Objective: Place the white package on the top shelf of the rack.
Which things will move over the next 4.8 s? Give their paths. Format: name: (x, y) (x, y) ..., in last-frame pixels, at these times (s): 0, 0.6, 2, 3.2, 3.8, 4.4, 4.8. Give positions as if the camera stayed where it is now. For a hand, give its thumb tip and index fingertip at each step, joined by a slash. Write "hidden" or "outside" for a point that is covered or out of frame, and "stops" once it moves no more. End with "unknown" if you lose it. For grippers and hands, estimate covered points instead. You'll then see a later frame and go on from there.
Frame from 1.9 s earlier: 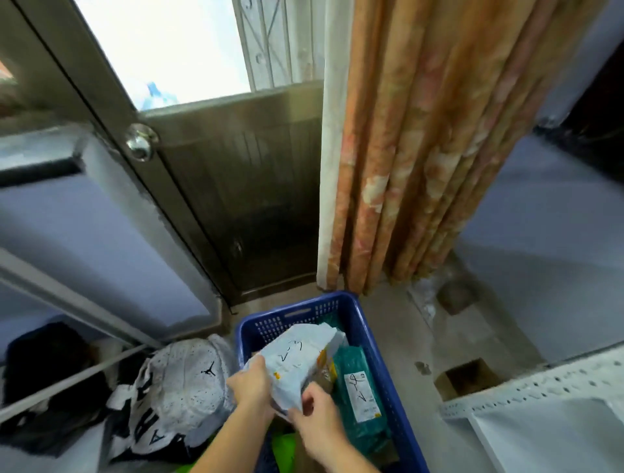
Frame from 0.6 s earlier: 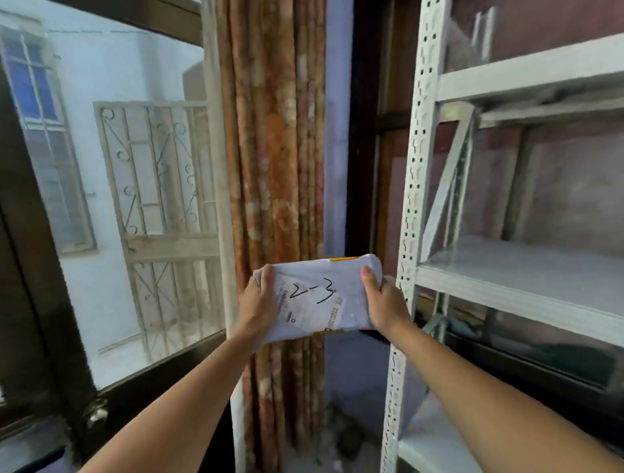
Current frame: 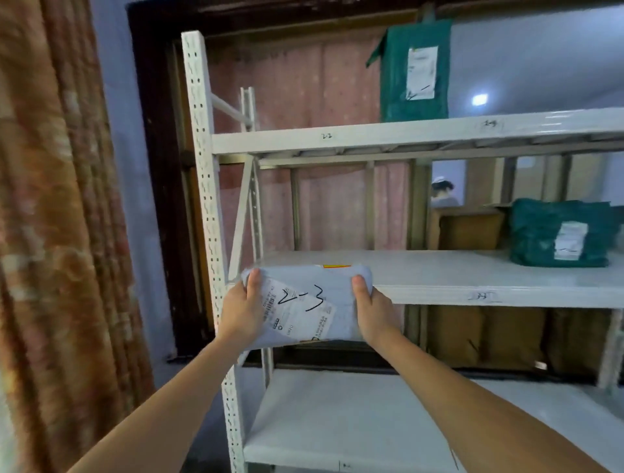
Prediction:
white package marked 2-3: (307, 304) (482, 321) (594, 127) (522, 76) (517, 92) (519, 89) (510, 96)
left hand: (256, 268)/(265, 297) (414, 277)/(422, 307) (536, 84)/(528, 119) (489, 37)/(475, 67) (487, 61)/(469, 93) (498, 100)/(458, 89) (484, 109)/(455, 109)
right hand: (357, 279)/(351, 297) (541, 292)/(520, 314) outside (581, 45)/(552, 72) (555, 69)/(535, 95) (535, 102)/(564, 56) (524, 108)/(548, 77)

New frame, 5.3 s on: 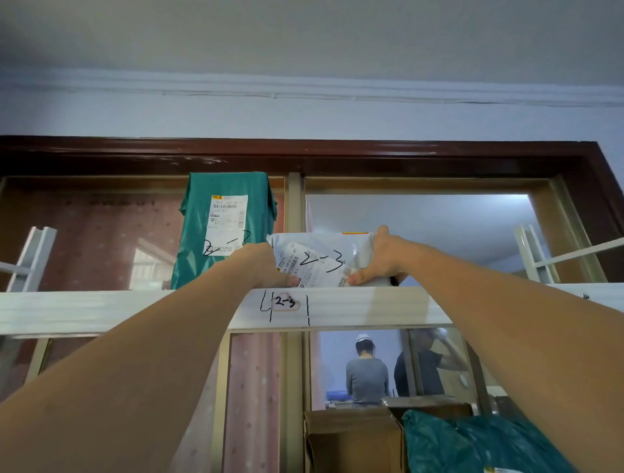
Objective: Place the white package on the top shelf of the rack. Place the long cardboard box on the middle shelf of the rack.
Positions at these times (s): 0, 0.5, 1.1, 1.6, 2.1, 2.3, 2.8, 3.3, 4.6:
left hand: (299, 279)/(267, 273) (293, 271)/(261, 275) (264, 264)/(227, 289) (207, 426)/(196, 374) unknown
right hand: (347, 286)/(374, 247) (362, 269)/(393, 255) (396, 272)/(444, 290) (455, 452)/(474, 399) unknown

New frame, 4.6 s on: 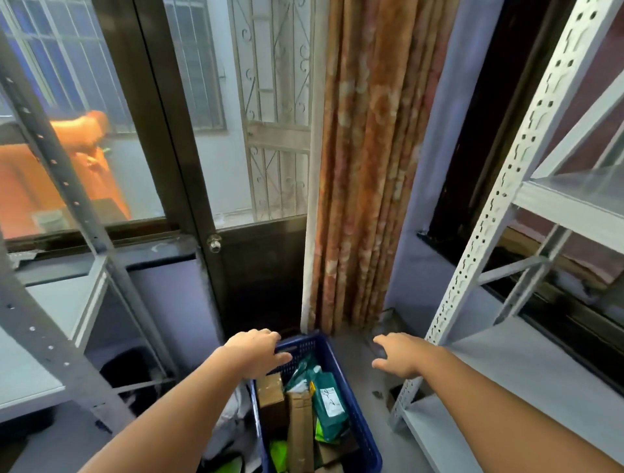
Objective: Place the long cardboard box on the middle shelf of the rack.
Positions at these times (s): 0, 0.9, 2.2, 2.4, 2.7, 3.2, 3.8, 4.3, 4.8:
long cardboard box marked 3-3: (300, 431) (300, 431) (303, 422) (306, 400) (308, 354) (313, 256) (322, 216) (340, 209) (443, 267)
left hand: (293, 355)/(278, 341) (288, 363)/(279, 358) (295, 403)/(298, 420) (293, 387)/(297, 398) (291, 340)/(297, 355) (285, 242)/(316, 264) (311, 193)/(315, 214) (331, 187)/(338, 205) (433, 236)/(450, 259)
right hand: (373, 360)/(375, 334) (328, 383)/(336, 373) (296, 403)/(316, 399) (299, 387)/(322, 378) (312, 336)/(310, 340) (332, 242)/(316, 253) (317, 203)/(316, 214) (338, 200)/(337, 204) (443, 253)/(464, 243)

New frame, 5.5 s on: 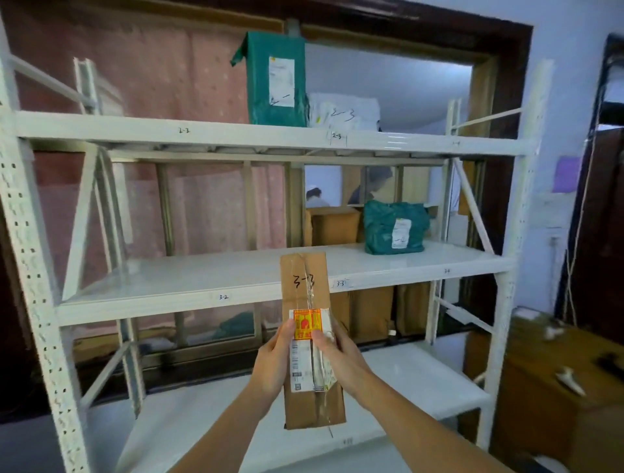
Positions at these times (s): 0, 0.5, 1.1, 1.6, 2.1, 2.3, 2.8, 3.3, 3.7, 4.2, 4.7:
long cardboard box marked 3-3: (310, 339) (354, 321) (339, 265) (325, 224) (317, 233) (316, 232) (308, 231) (303, 229) (299, 228) (298, 228) (298, 223)
left hand: (297, 323)/(311, 330) (343, 304)/(352, 310) (330, 253)/(337, 260) (321, 216)/(319, 214) (311, 225)/(313, 225) (315, 232)/(315, 231) (309, 253)/(306, 239) (302, 251)/(299, 234) (298, 249)/(294, 232) (298, 248)/(293, 232) (300, 245)/(301, 230)
right hand: (311, 329)/(315, 312) (355, 312)/(359, 297) (341, 258)/(341, 247) (331, 221)/(326, 214) (317, 239)/(318, 225) (320, 262)/(315, 245) (311, 261)/(306, 247) (305, 256)/(301, 242) (301, 253)/(300, 242) (300, 251)/(299, 241) (303, 248)/(309, 241)

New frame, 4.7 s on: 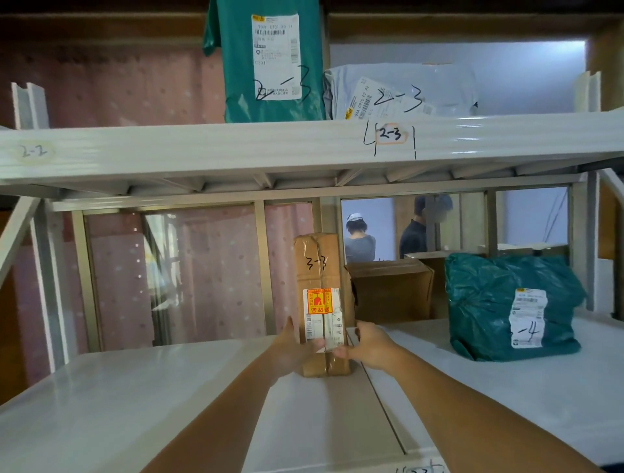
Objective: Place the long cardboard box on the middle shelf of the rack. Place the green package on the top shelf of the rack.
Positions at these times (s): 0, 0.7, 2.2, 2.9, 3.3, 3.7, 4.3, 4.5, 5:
left hand: (325, 352)/(327, 322) (320, 413)/(284, 379) unknown
right hand: (333, 352)/(345, 331) (367, 404)/(378, 371) unknown

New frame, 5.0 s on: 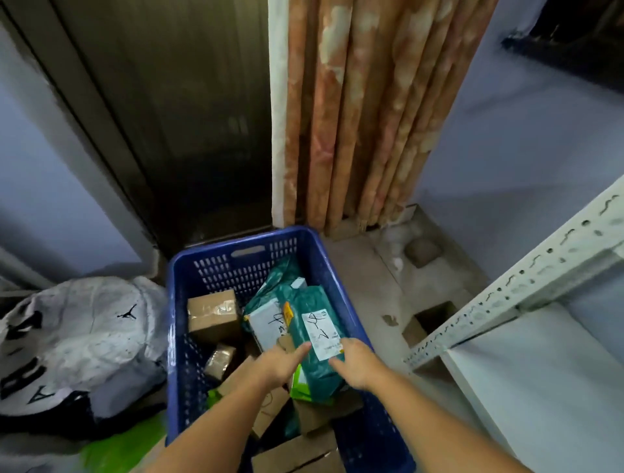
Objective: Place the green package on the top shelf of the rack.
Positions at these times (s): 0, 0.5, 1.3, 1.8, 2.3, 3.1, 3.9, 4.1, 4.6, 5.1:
green package marked 2-4: (318, 340) (312, 344) (276, 283) hidden hidden hidden hidden hidden hidden hidden
left hand: (311, 342)/(289, 353) (319, 362)/(309, 365) (201, 284)/(215, 269) unknown
right hand: (329, 360)/(337, 349) (323, 357)/(329, 350) (346, 185)/(353, 250) unknown

